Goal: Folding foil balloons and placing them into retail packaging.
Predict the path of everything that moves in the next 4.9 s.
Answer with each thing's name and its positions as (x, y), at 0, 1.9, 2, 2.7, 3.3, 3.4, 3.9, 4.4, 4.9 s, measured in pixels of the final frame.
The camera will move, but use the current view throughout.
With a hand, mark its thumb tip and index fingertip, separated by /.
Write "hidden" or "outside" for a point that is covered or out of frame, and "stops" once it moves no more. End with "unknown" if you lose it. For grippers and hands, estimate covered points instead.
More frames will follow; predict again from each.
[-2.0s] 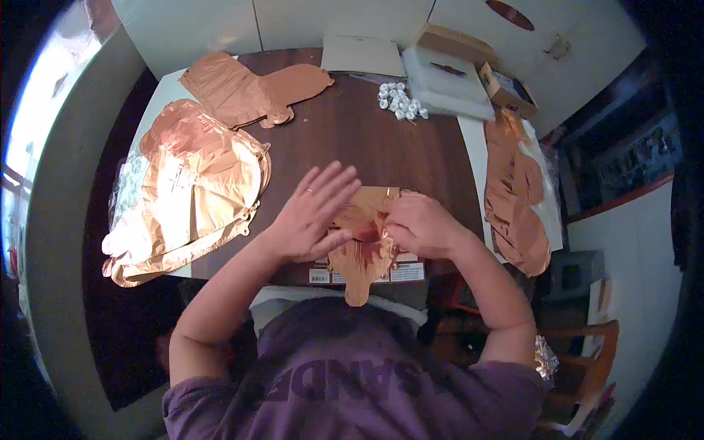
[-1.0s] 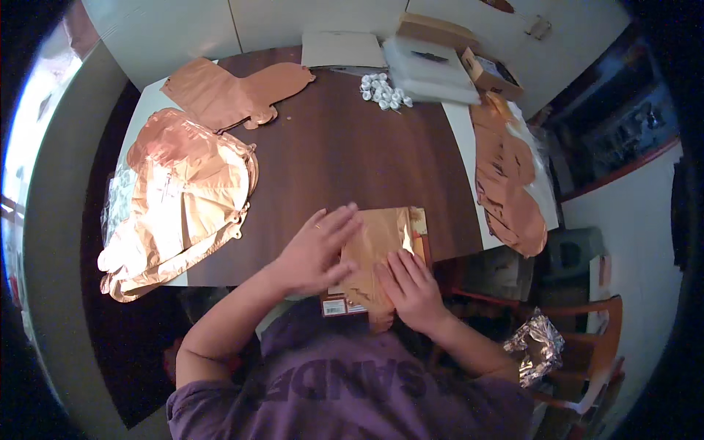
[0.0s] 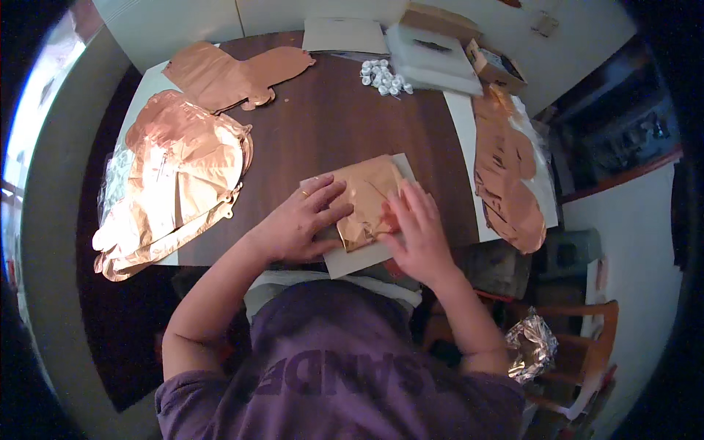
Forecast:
folded rose-gold foil balloon: (363, 202) (358, 193) (358, 193) (342, 191) (364, 226) (368, 230) (362, 228) (356, 226) (358, 216)
cardboard backing card: (365, 217) (353, 205) (353, 206) (349, 205) (365, 240) (372, 242) (368, 239) (364, 233) (365, 227)
left hand: (337, 241)/(348, 202) (350, 217)/(339, 158) (350, 217)/(338, 157) (336, 204)/(332, 156) (343, 241)/(337, 189) (344, 243)/(337, 191) (346, 224)/(336, 181) (350, 182)/(345, 176) (351, 217)/(340, 193)
right hand: (386, 231)/(395, 197) (379, 201)/(396, 169) (379, 200)/(396, 168) (338, 196)/(359, 159) (411, 280)/(411, 281) (412, 277)/(409, 274) (373, 265)/(376, 254) (376, 263)/(373, 257) (370, 253)/(369, 248)

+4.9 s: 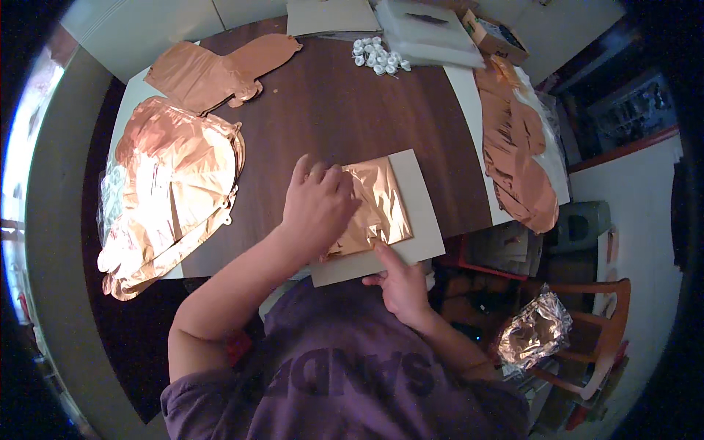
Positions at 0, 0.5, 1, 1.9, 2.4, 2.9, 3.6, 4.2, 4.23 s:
folded rose-gold foil balloon: (363, 207) (352, 202) (339, 203) (335, 203) (348, 202) (350, 213) (348, 200) stops
cardboard backing card: (372, 218) (358, 216) (355, 217) (357, 211) (357, 219) (512, 186) (349, 208) stops
left hand: (356, 208)/(341, 184) (357, 230)/(334, 177) (344, 226)/(330, 177) (318, 252)/(328, 229) (310, 232)/(327, 211) (305, 236)/(328, 215) (308, 227)/(329, 205) stops
right hand: (378, 244)/(377, 238) (408, 269)/(412, 277) (339, 206)/(347, 163) (341, 202)/(352, 155) (429, 241)/(433, 246) (556, 223)/(554, 210) (419, 151)/(430, 156) (439, 134)/(439, 130) (445, 149)/(445, 144)

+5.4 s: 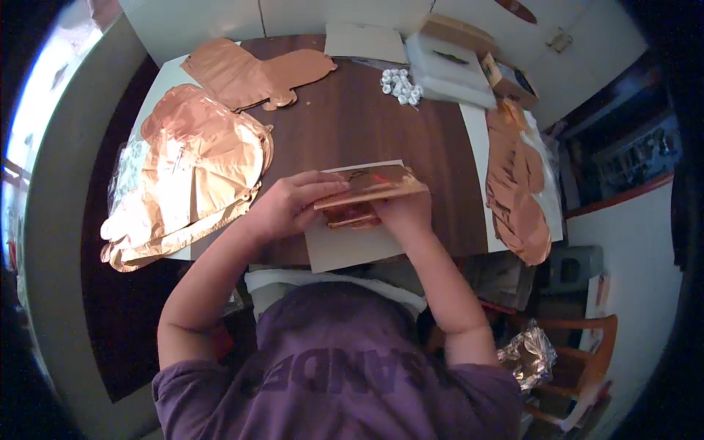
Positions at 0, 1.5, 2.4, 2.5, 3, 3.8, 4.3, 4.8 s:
folded rose-gold foil balloon: (368, 194) (371, 236) (419, 216) (430, 212) (448, 214) (435, 258) (388, 269) (391, 273)
cardboard backing card: (359, 225) (360, 243) (411, 221) (420, 216) (435, 220) (417, 259) (377, 270) (384, 273)
clear plastic packaging bag: (450, 69) (450, 69) (450, 69) (450, 69) (451, 75) (428, 133) (367, 188) (375, 192)
left hand: (321, 204)/(344, 183) (372, 271)/(359, 204) (380, 106)/(376, 88) (369, 61)/(365, 57) (435, 76)/(432, 70) (393, 132)/(391, 124) (337, 218)/(336, 207) (351, 240)/(344, 230)
right hand: (368, 194)/(379, 179) (408, 295)/(405, 295) (434, 240)/(432, 233) (442, 234)/(443, 228) (464, 237)/(462, 234) (463, 278)/(463, 252) (419, 275)/(408, 254) (420, 285)/(413, 276)

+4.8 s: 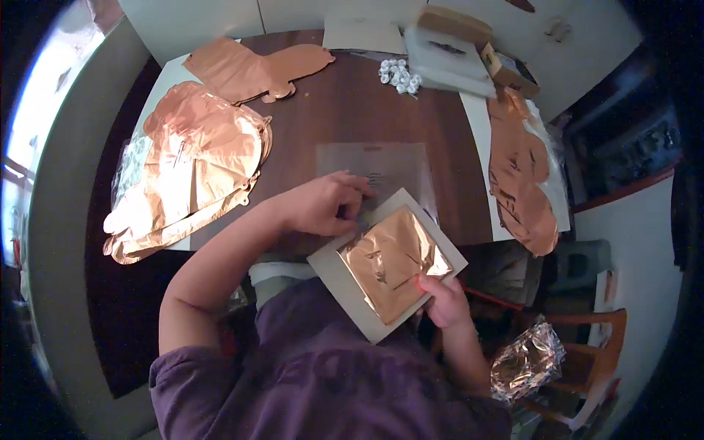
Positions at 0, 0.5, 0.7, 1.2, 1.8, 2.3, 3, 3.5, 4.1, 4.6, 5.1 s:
folded rose-gold foil balloon: (394, 264) (405, 267) (397, 254) (375, 248) (370, 256) (377, 249) (366, 305) (368, 295) (377, 235) (376, 228) (377, 227)
cardboard backing card: (387, 265) (398, 265) (390, 252) (370, 246) (362, 252) (368, 247) (357, 299) (362, 284) (367, 224) stops
clear plastic packaging bag: (374, 178) (370, 181) (364, 181) (348, 171) (348, 181) (368, 166) (360, 240) (363, 272) (364, 217) stops
left hand: (351, 228)/(344, 218) (347, 231)/(343, 225) (357, 235)/(361, 223) (368, 219)/(369, 206) (374, 230)/(371, 220) (300, 182)/(292, 168) (312, 273)/(322, 272) (302, 320)/(306, 285) (338, 282)/(341, 269) (344, 282)/(348, 268) (351, 273)/(361, 266)
right hand: (423, 276)/(416, 267) (421, 293)/(430, 271) (413, 278)/(411, 271) (392, 272)/(385, 265) (381, 281)/(379, 271) (389, 280)/(383, 270) (428, 262)/(414, 250) (417, 306)/(416, 296) (375, 281)/(371, 263) (369, 278)/(370, 258) (369, 276)/(365, 261)

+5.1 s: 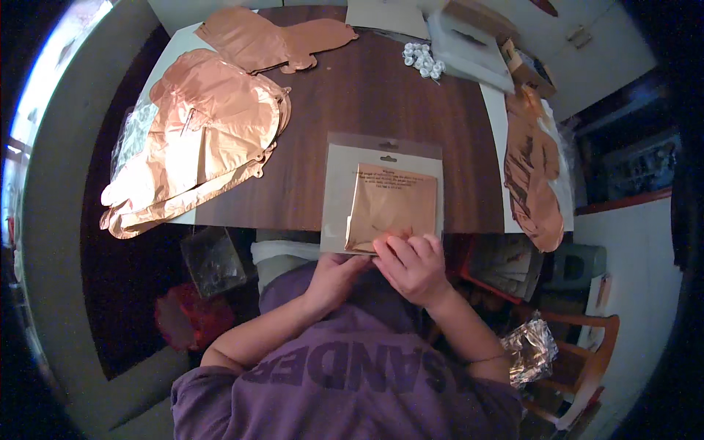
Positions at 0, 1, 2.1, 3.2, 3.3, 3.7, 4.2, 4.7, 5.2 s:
folded rose-gold foil balloon: (393, 209) (403, 196) (386, 180) stops
cardboard backing card: (383, 201) (391, 189) (376, 177) (373, 173) (370, 172) (377, 169) stops
clear plastic packaging bag: (384, 196) (391, 191) (376, 179) (373, 178) (370, 177) (377, 173) stops
thin clear plastic straw: hidden hidden hidden (383, 47) (381, 66) (423, 236) (433, 212) (428, 203) hidden
left hand: (362, 254)/(372, 248) (375, 248)/(392, 207) (375, 227)/(390, 184) (373, 230)/(388, 208) (372, 229)/(386, 207) (374, 219)/(380, 207) (378, 216)/(385, 207) (376, 221)/(384, 211) (377, 224)/(384, 213)
right hand: (383, 258)/(381, 243) (422, 249)/(435, 226) (422, 236)/(427, 213) (399, 56)/(402, 52) (406, 75)/(407, 70) (435, 245)/(438, 237) (428, 222)/(441, 211) (425, 208)/(432, 197) (435, 237)/(427, 210)

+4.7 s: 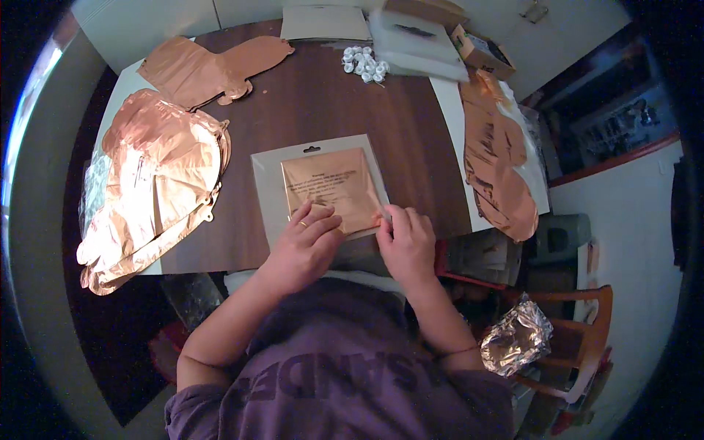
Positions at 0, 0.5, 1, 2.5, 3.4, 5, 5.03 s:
folded rose-gold foil balloon: (331, 194) (336, 195) (337, 198) (334, 194) (337, 199) (338, 218) (338, 218)
cardboard backing card: (321, 191) (326, 193) (327, 195) (326, 193) (327, 197) (327, 215) (327, 214)
clear plastic packaging bag: (321, 195) (326, 197) (327, 200) (327, 199) (327, 201) (327, 215) (327, 214)
left hand: (334, 243)/(340, 233) (335, 246)/(340, 235) (335, 248)/(341, 240) (353, 276)/(365, 251) (205, 312)/(198, 308) (285, 276)/(282, 263) (286, 277)/(281, 268)
right hand: (383, 221)/(389, 210) (398, 250)/(385, 225) (400, 235)/(393, 218) (396, 267)/(400, 262) (384, 277)/(390, 269) (388, 256)/(391, 244) (388, 255)/(393, 245)

